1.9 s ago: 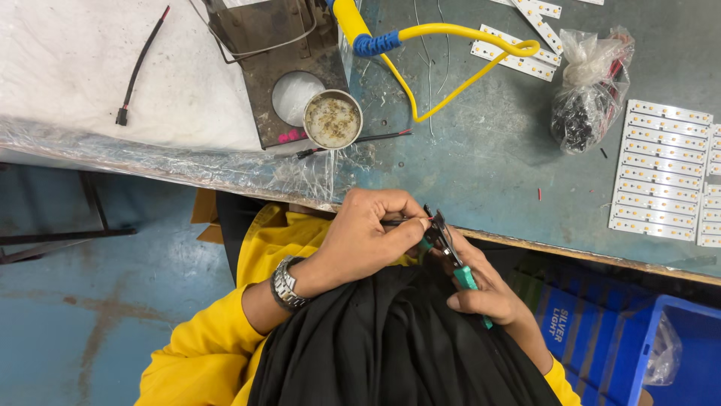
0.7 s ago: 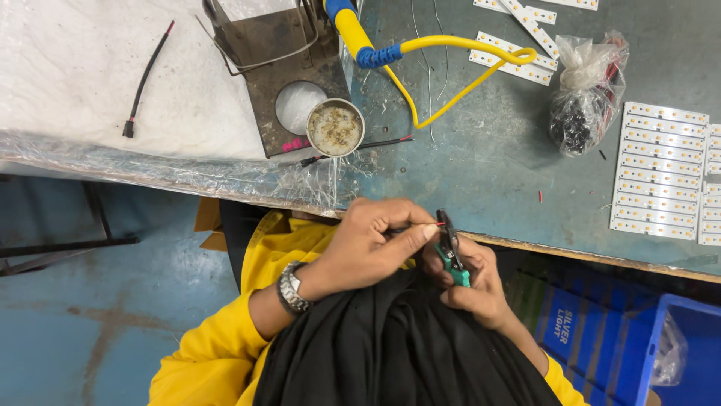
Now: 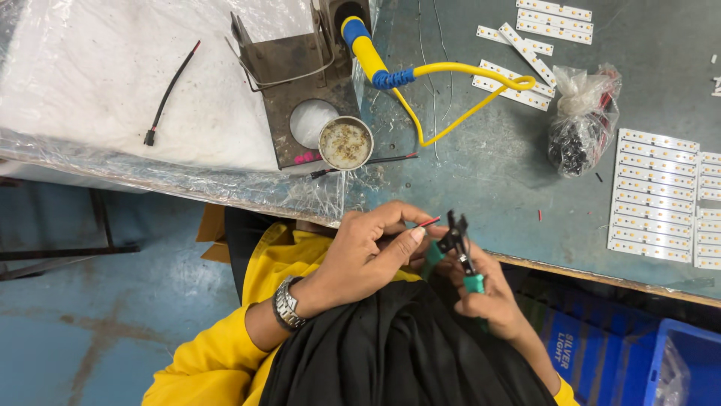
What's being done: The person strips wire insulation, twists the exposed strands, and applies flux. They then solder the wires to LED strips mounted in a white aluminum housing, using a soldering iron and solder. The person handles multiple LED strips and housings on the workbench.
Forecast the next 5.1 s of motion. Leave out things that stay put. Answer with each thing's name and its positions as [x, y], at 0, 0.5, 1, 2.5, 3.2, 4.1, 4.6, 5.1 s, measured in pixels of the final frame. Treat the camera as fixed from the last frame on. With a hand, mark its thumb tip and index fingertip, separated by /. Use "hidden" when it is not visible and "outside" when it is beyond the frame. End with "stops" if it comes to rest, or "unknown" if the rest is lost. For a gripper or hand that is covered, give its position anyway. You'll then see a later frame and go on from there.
red and black connector wire: [410, 229] [401, 222] [393, 217] [402, 218] [403, 215] [403, 221] [418, 224] [417, 224]
green-handled wire stripper: [460, 255] [477, 267] [470, 265] [436, 247] [439, 245] [498, 234] [446, 254] [444, 259]
left hand: [419, 233]/[430, 224] [413, 225]/[409, 226] [409, 216]/[408, 214] [422, 214]/[419, 204] [422, 210]/[421, 202] [416, 224]/[419, 225] [413, 224]/[416, 235] [420, 224]/[424, 234]
right hand: [465, 307]/[430, 232] [461, 313]/[455, 240] [455, 312]/[445, 237] [427, 273]/[423, 231] [430, 270]/[425, 235] [489, 287]/[475, 221] [453, 304]/[416, 247] [450, 301]/[415, 251]

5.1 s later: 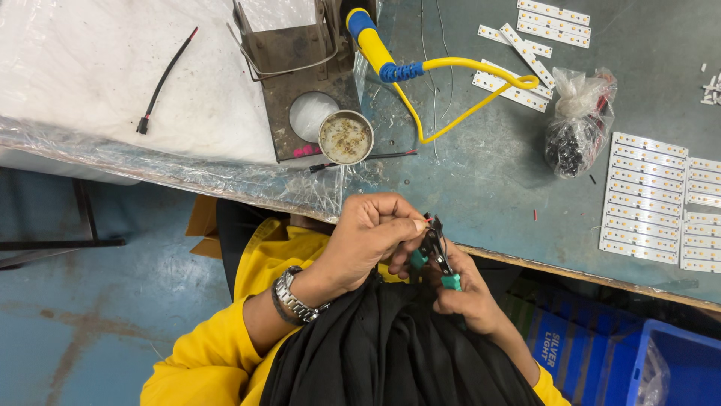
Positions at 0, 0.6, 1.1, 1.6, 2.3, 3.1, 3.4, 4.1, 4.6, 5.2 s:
red and black connector wire: [415, 221] [415, 221] [415, 221] [418, 221] [419, 221] [405, 226] [417, 230] [411, 231] [411, 237] [420, 239]
green-handled wire stripper: [439, 257] [440, 254] [440, 255] [439, 255] [440, 256] [501, 158] stops
left hand: [417, 222]/[421, 232] [416, 223]/[421, 230] [415, 226]/[420, 231] [415, 224]/[419, 230] [418, 227]/[420, 231] [413, 232]/[413, 234] [412, 234]/[413, 240] [410, 233]/[410, 236] [414, 244]/[417, 244] [413, 238]/[415, 248]
right hand: [444, 299]/[411, 249] [436, 287]/[418, 247] [440, 290]/[420, 252] [437, 289]/[418, 251] [436, 291]/[423, 260] [470, 188]/[478, 162] [432, 236]/[436, 217] [469, 200]/[475, 196] [450, 233]/[448, 223] [430, 234]/[434, 226]

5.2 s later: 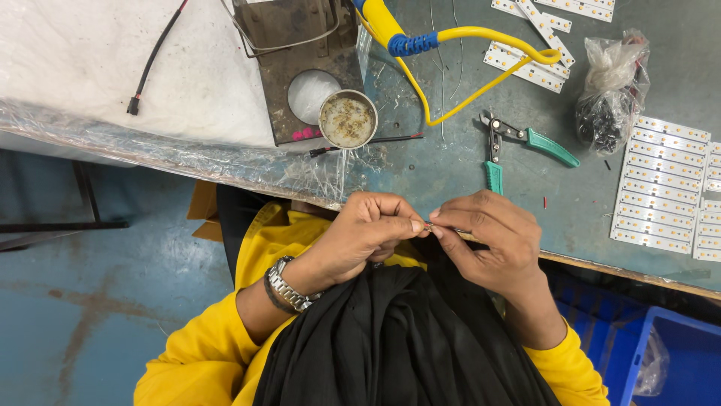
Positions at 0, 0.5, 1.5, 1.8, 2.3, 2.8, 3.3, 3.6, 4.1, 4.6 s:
right hand: [434, 221]/[439, 213] [434, 220]/[439, 216] [441, 222]/[446, 218] [439, 220]/[444, 215] [452, 217]/[447, 214] [444, 218]/[434, 219] [439, 218]/[434, 219] [458, 212]/[435, 206] [442, 228]/[438, 217] [428, 218]/[444, 215]

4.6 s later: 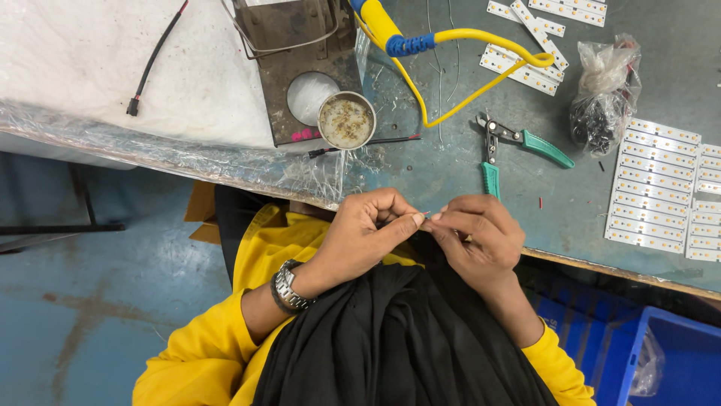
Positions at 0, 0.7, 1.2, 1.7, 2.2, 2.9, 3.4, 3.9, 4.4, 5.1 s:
left hand: [416, 218]/[416, 224] [418, 236]/[420, 239] [415, 229]/[421, 234] [414, 229]/[421, 234] [416, 229]/[423, 234] [410, 209]/[410, 218] [413, 211]/[414, 216] [418, 218]/[413, 228] [412, 218]/[408, 230] [412, 220]/[410, 231]
right hand: [426, 219]/[441, 216] [438, 228]/[434, 220] [435, 227]/[431, 223] [432, 228]/[429, 223] [433, 227]/[430, 224] [436, 212]/[444, 203] [429, 208]/[438, 206] [437, 209]/[440, 200] [428, 217]/[430, 210] [428, 219]/[430, 213]

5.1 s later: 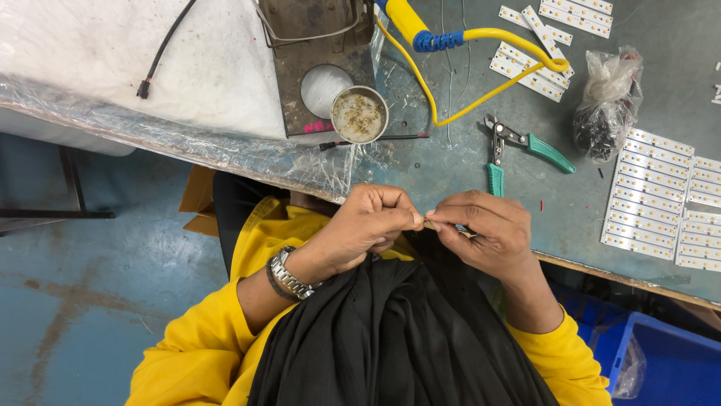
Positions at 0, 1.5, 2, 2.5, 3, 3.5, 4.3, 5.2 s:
red and black connector wire: [424, 220] [420, 210] [417, 198] [420, 197] [405, 201] [395, 192] [315, 158] [325, 178]
round metal flux tin: [359, 115] [359, 115] [359, 115] [359, 115] [359, 115] [359, 115] [361, 118] [362, 163]
left hand: [415, 217]/[412, 229] [407, 209]/[406, 210] [407, 200]/[407, 203] [412, 199]/[410, 203] [396, 205]/[397, 206] [397, 194]/[397, 196] [317, 162]/[309, 159] [335, 180]/[323, 179]
right hand: [431, 217]/[434, 211] [423, 210]/[438, 211] [426, 194]/[435, 201] [431, 196]/[434, 198] [435, 210]/[456, 198] [432, 195]/[446, 187] [358, 153]/[408, 86] [363, 197]/[400, 152]

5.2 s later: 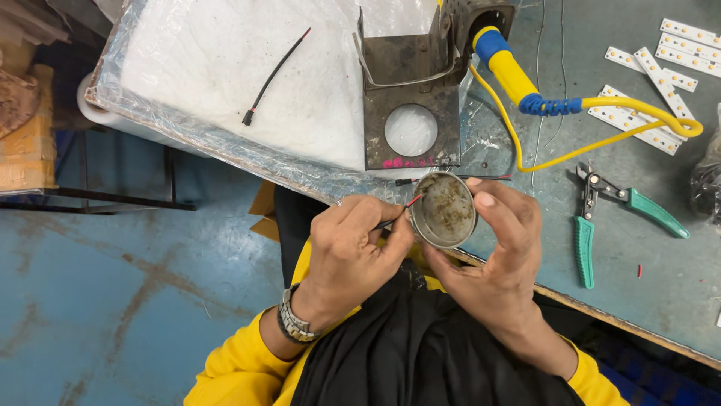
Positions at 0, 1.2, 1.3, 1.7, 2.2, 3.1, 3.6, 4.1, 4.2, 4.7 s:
red and black connector wire: [397, 212] [388, 210] [386, 210] [383, 210] [389, 210] [358, 193] [372, 207] [408, 212] [417, 214] [407, 221]
round metal flux tin: [443, 210] [445, 207] [446, 208] [442, 211] [452, 206] [432, 147] stops
yellow and blue soldering iron: [507, 68] [507, 68] [507, 68] [507, 68] [507, 68] [507, 68] [506, 64] outside outside [715, 234]
left hand: [406, 215]/[395, 214] [399, 206]/[389, 209] [397, 207]/[390, 209] [397, 202]/[390, 207] [396, 211]/[393, 216] [359, 195]/[368, 187] [371, 208]/[379, 204] [406, 216]/[411, 218] [413, 221]/[418, 221] [402, 229]/[409, 226]
right hand: [431, 233]/[481, 198] [429, 230]/[480, 197] [429, 230]/[478, 200] [431, 231]/[471, 209] [433, 228]/[485, 200] [438, 187]/[497, 117] [483, 59]/[519, 13] outside outside [677, 224]/[673, 212]

